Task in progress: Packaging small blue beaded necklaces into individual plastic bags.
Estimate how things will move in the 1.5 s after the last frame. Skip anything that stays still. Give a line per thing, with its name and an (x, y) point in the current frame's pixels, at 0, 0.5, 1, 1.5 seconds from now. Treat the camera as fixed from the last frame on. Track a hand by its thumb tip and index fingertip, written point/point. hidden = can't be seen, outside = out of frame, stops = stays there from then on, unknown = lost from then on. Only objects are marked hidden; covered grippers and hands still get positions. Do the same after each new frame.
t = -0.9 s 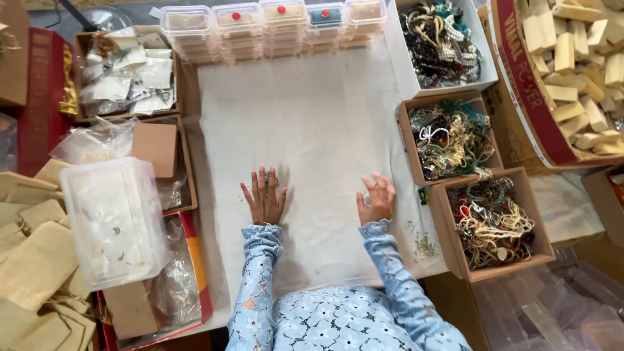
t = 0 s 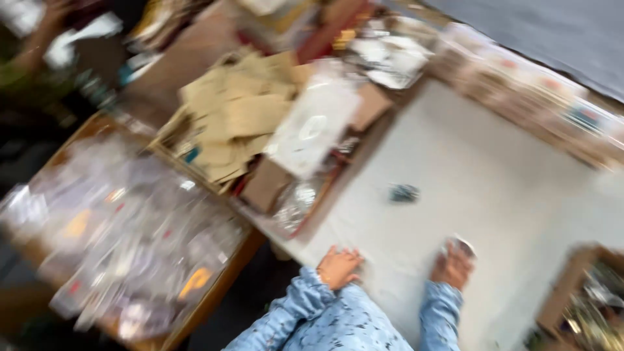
left hand: (354, 276)/(359, 255) (220, 219)/(211, 214) (224, 236)/(195, 229) (214, 222)/(195, 219)

